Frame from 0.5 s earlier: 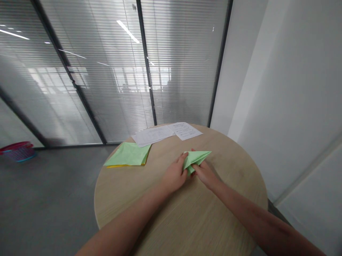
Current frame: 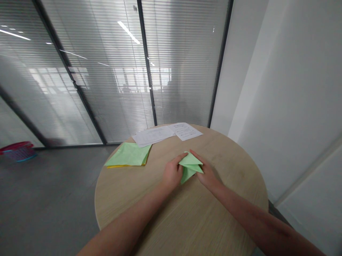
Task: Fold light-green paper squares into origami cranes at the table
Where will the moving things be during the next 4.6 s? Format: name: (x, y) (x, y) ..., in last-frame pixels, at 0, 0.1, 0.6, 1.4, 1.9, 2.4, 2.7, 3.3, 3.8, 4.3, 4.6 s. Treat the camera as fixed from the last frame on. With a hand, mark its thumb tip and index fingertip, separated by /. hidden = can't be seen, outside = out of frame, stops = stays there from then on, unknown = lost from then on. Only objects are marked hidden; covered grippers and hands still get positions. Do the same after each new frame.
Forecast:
folded light-green origami paper: (190, 166) (189, 166) (187, 164) (183, 169) (187, 170) (189, 173) (189, 175) (192, 165) (191, 169) (192, 173) (192, 173)
left hand: (180, 166)/(188, 154) (179, 165)/(187, 154) (178, 165)/(185, 152) (176, 165)/(183, 156) (177, 165)/(187, 158) (180, 166)/(189, 161) (183, 168)/(192, 162) (181, 164)/(179, 169) (186, 166)/(194, 164) stops

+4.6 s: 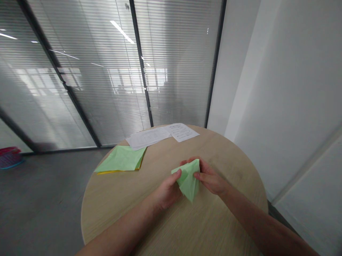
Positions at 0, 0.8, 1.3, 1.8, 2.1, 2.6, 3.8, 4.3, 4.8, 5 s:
folded light-green origami paper: (188, 178) (188, 176) (189, 167) (186, 174) (185, 167) (184, 163) (181, 165) (184, 171) stops
left hand: (180, 170)/(192, 170) (178, 164)/(192, 163) (176, 159)/(189, 171) (181, 168)/(183, 165) (177, 162)/(178, 166) (175, 162)/(176, 162) (175, 162)/(176, 159) (176, 166)/(180, 164) (177, 167)/(179, 173) (177, 167)/(177, 174)
right hand: (194, 175)/(190, 162) (196, 173)/(189, 161) (193, 162)/(192, 157) (187, 169)/(187, 167) (196, 160)/(192, 154) (192, 168)/(192, 150) (191, 170)/(189, 168) (194, 168)/(203, 190) (195, 163)/(206, 190) (193, 165)/(203, 190)

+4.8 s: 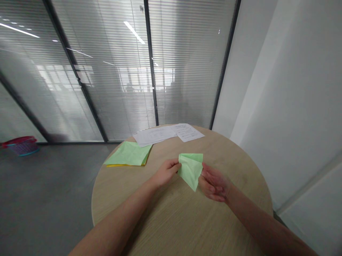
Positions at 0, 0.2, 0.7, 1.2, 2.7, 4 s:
folded light-green origami paper: (191, 169) (190, 169) (189, 167) (185, 164) (187, 179) (185, 171)
left hand: (182, 166)/(183, 171) (182, 165)/(181, 172) (181, 162)/(180, 170) (177, 158)/(177, 165) (184, 164)/(186, 167) (182, 161)/(182, 164)
right hand: (200, 163)/(210, 189) (198, 165)/(207, 189) (200, 163)/(205, 187) (199, 162)/(196, 179) (192, 169)/(193, 168) (194, 167)/(194, 162)

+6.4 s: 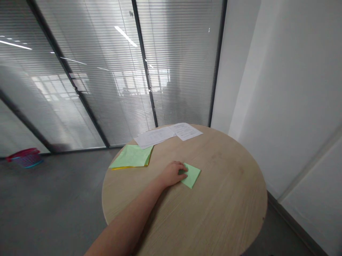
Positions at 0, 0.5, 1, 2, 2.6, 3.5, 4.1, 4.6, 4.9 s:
folded light-green origami paper: (190, 175) (189, 175) (188, 176) (186, 164) (186, 157) (185, 154) (187, 167) (188, 170) (188, 171)
left hand: (186, 176)/(188, 172) (185, 177)/(188, 165) (184, 178)/(187, 163) (179, 159)/(180, 157) (184, 163)/(182, 166) (181, 165)/(183, 162) (181, 161)/(182, 158) (183, 162)/(185, 158) (183, 161)/(185, 158)

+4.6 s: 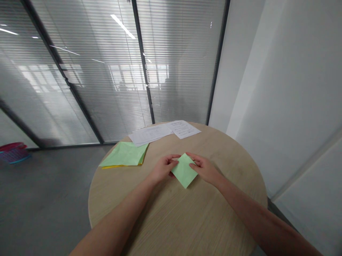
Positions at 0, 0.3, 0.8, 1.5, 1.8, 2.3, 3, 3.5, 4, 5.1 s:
folded light-green origami paper: (185, 171) (184, 172) (185, 171) (182, 165) (181, 164) (179, 164) (177, 163) (179, 164) (181, 171) (181, 173)
left hand: (180, 162)/(182, 158) (180, 161)/(182, 157) (180, 159)/(181, 157) (179, 160)/(178, 153) (177, 157)/(176, 151) (174, 157)/(174, 150) (173, 156)/(173, 150) (174, 158)/(175, 151) (178, 162)/(178, 164) (179, 162)/(177, 168)
right hand: (190, 166)/(185, 154) (190, 167)/(184, 161) (188, 170)/(184, 165) (193, 159)/(189, 154) (192, 162)/(191, 167) (191, 165)/(185, 164) (190, 170)/(185, 163) (192, 164)/(186, 161) (187, 169)/(189, 174) (187, 170)/(188, 174)

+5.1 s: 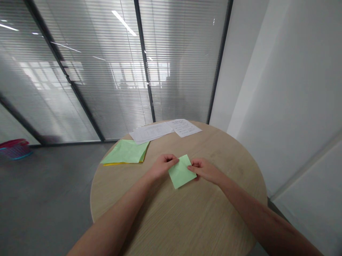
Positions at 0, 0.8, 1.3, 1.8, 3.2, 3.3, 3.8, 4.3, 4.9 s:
folded light-green origami paper: (182, 171) (182, 173) (182, 161) (187, 159) (190, 164) (189, 164) (187, 163) (185, 170) (188, 165)
left hand: (179, 160)/(178, 166) (180, 161)/(179, 165) (177, 157)/(174, 146) (177, 162)/(183, 153) (182, 161)/(181, 164) (182, 160)/(181, 161) (185, 159)/(185, 156) (185, 165)/(184, 168) (186, 163)/(182, 162)
right hand: (187, 168)/(188, 172) (187, 172)/(188, 175) (191, 163)/(190, 150) (194, 159)/(196, 142) (190, 165)/(186, 158) (190, 165)/(186, 158) (187, 165)/(184, 161) (189, 166)/(186, 166) (192, 162)/(188, 160)

